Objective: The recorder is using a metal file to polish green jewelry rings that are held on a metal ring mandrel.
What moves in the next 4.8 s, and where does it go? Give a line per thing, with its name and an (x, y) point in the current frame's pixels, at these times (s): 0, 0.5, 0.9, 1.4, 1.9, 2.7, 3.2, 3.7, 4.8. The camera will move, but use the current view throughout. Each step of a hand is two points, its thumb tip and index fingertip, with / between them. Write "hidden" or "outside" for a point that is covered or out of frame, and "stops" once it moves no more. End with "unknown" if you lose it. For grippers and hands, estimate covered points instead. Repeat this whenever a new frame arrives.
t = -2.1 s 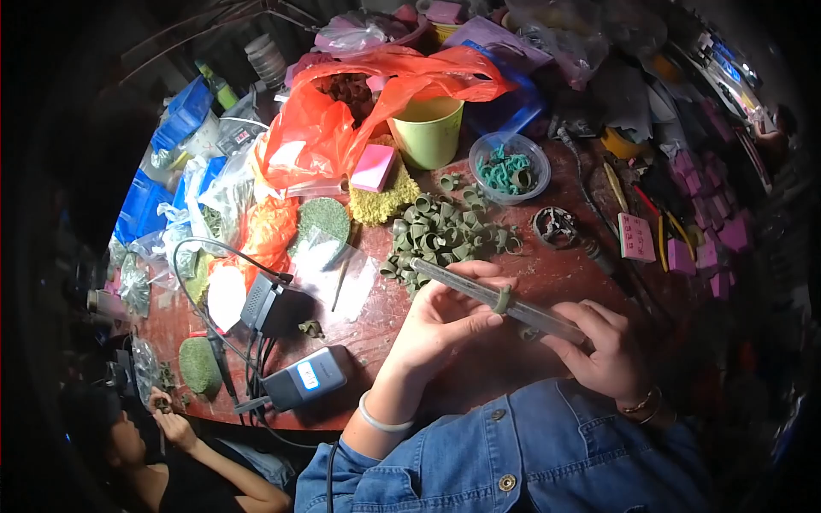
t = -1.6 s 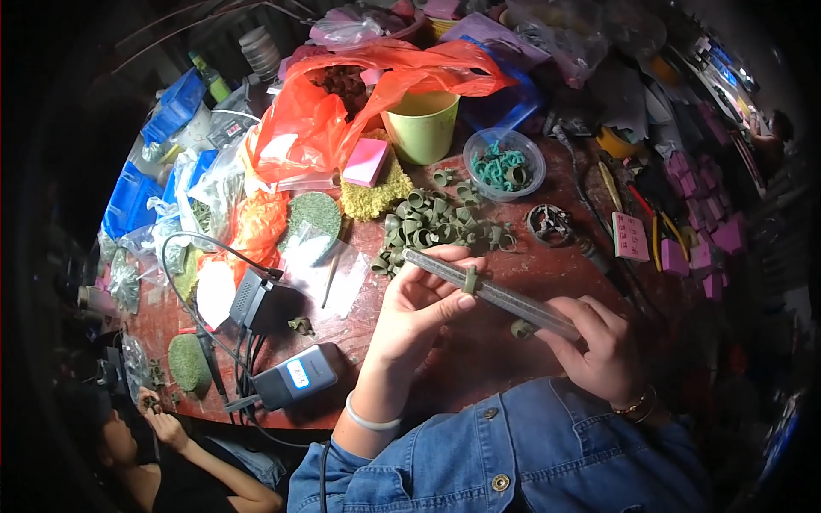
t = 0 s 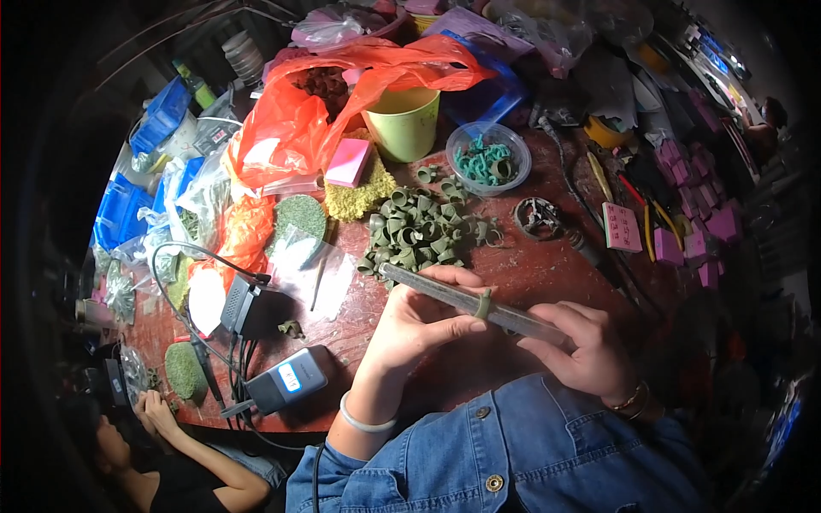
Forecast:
green wax ring: (485, 304) (486, 307) (484, 306) (457, 281) (482, 307) (472, 311) (471, 309) (470, 308) hidden
left hand: (480, 330)/(471, 281) (481, 332)/(475, 285) (478, 328)/(474, 282) (457, 306)/(444, 257) (489, 338)/(485, 285) (473, 333)/(472, 294) stops

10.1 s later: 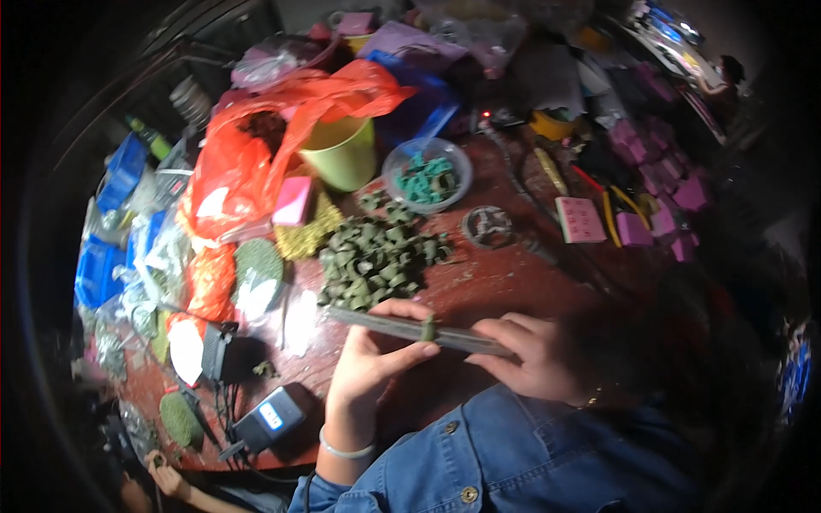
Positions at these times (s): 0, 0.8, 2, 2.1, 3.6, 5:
metal ring mandrel: (422, 332) (428, 322) (514, 307) (512, 309) (459, 358) (423, 369)
green wax ring: (266, 371) (266, 371) (266, 371) (266, 371) (335, 358) (385, 365)
left hand: (434, 351)/(424, 313) (439, 347)/(422, 301) (388, 345)/(369, 317) (401, 364)/(382, 338) (318, 353)/(316, 336) (387, 384)/(371, 348)
right hand: (477, 360)/(481, 332) (486, 352)/(491, 322) (550, 342)/(558, 314) (551, 344)/(559, 316) (508, 379)/(503, 353) (484, 388)/(480, 356)

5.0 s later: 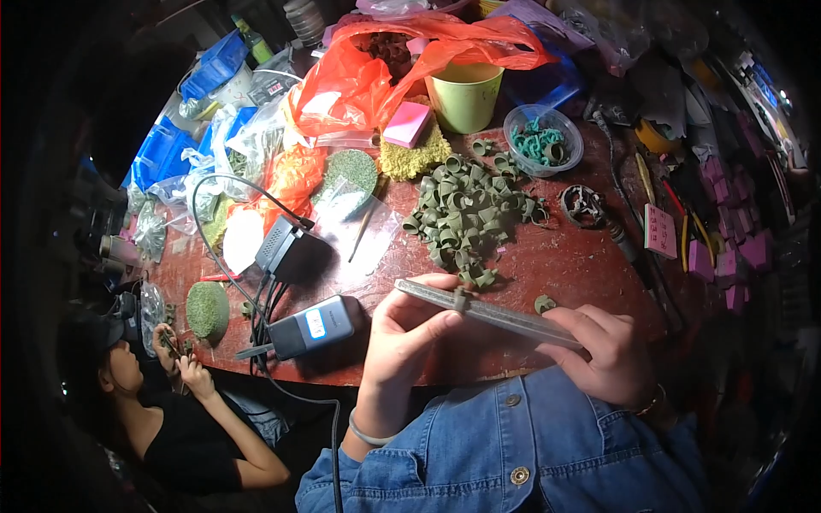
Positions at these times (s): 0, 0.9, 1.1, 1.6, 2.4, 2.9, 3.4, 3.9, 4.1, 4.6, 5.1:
metal ring mandrel: (494, 315) (522, 309) (531, 307) (533, 305) (483, 335) (485, 337) (481, 344) (548, 327) (550, 323) (554, 321) (546, 326)
green wax ring: (460, 300) (371, 266) (321, 276) stops
green wax ring: (431, 312) (431, 312) (431, 312) (452, 320) (488, 333) (489, 334) (487, 341) (396, 330) hidden hidden hidden
green wax ring: hidden (436, 295) (436, 295) (436, 295) (436, 295) (436, 295) (436, 295) (436, 295) (436, 295) (452, 305) (462, 306)
left hand: (454, 321)/(449, 281) (384, 274)/(365, 248) (327, 281)/(311, 268) (423, 343)/(422, 317) (481, 353)/(482, 324) (483, 353)/(484, 324) (482, 359)/(482, 333) (398, 346)/(389, 320) (427, 329)/(415, 298) (441, 303)/(448, 288) (441, 302)/(450, 288)
right hand: (545, 352)/(553, 318) (567, 346)/(572, 319) (573, 343)/(579, 318) (576, 341)/(580, 316) (544, 364)/(545, 329) (542, 366)/(544, 332) (537, 368)/(538, 340) (590, 355)/(593, 330) stops

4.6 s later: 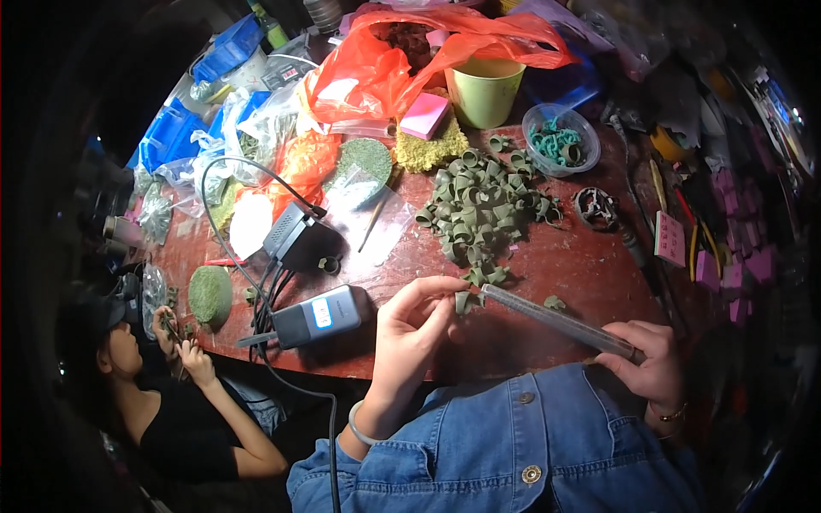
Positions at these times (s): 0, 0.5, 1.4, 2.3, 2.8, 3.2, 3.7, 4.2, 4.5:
metal ring mandrel: (562, 322) (555, 327) (515, 331) (502, 330) (517, 328) (512, 320) (508, 321) (516, 319) (521, 325)
green wax ring: (463, 301) (473, 302) (529, 331) (515, 329) (534, 331) (528, 322) (523, 322) (511, 314) (507, 315)
left hand: (450, 299)/(459, 284) (452, 298)/(461, 284) (518, 356)/(521, 310) (510, 352)/(507, 312) (531, 350)/(526, 320) (526, 344)/(527, 304) (518, 345)/(517, 304) (511, 338)/(508, 300) (506, 339)/(499, 301)
right hand: (599, 358)/(605, 333) (594, 362)/(600, 334) (570, 365)/(574, 331) (555, 360)/(562, 326) (560, 365)/(562, 335) (559, 357)/(565, 325) (555, 358)/(564, 323) (564, 357)/(572, 324) (567, 363)/(574, 331)

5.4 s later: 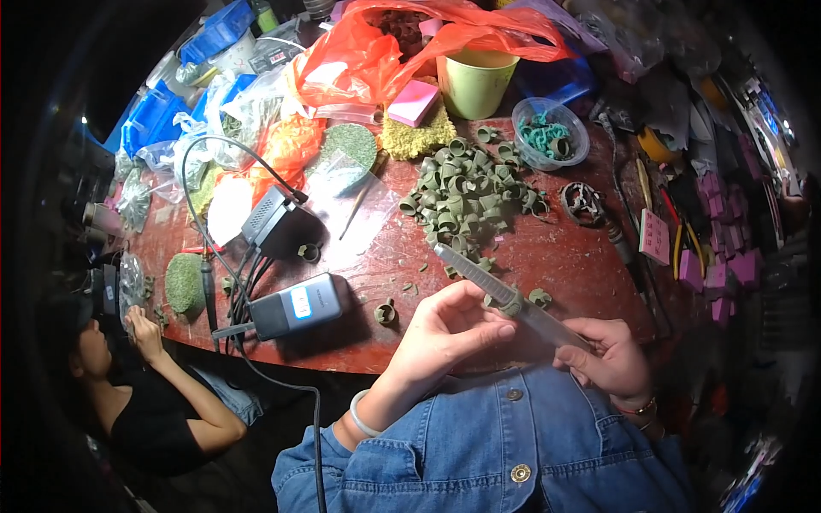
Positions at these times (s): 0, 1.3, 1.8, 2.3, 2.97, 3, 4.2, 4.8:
metal ring mandrel: (517, 304) (501, 334) (602, 304) (598, 293) (534, 303) (531, 302) (599, 314) (581, 306)
green wax ring: (509, 304) (509, 334) hidden hidden hidden hidden hidden (507, 331)
green wax ring: (539, 299) (539, 299) (539, 299) (544, 302) (552, 308) (550, 307) hidden (521, 304)
left hand: (503, 333)/(503, 297) (503, 357)/(505, 324) (498, 349)/(514, 318) (525, 307)/(544, 286) (533, 318)/(535, 277) (537, 325)/(540, 284) (497, 316)/(501, 285) (467, 282)/(476, 265)
right hand: (559, 353)/(551, 336) (551, 366)/(559, 339) (624, 352)/(631, 334) (617, 342)/(622, 333) (583, 345)/(597, 313) (578, 345)/(594, 312) (625, 347)/(633, 330) (607, 342)/(618, 321)

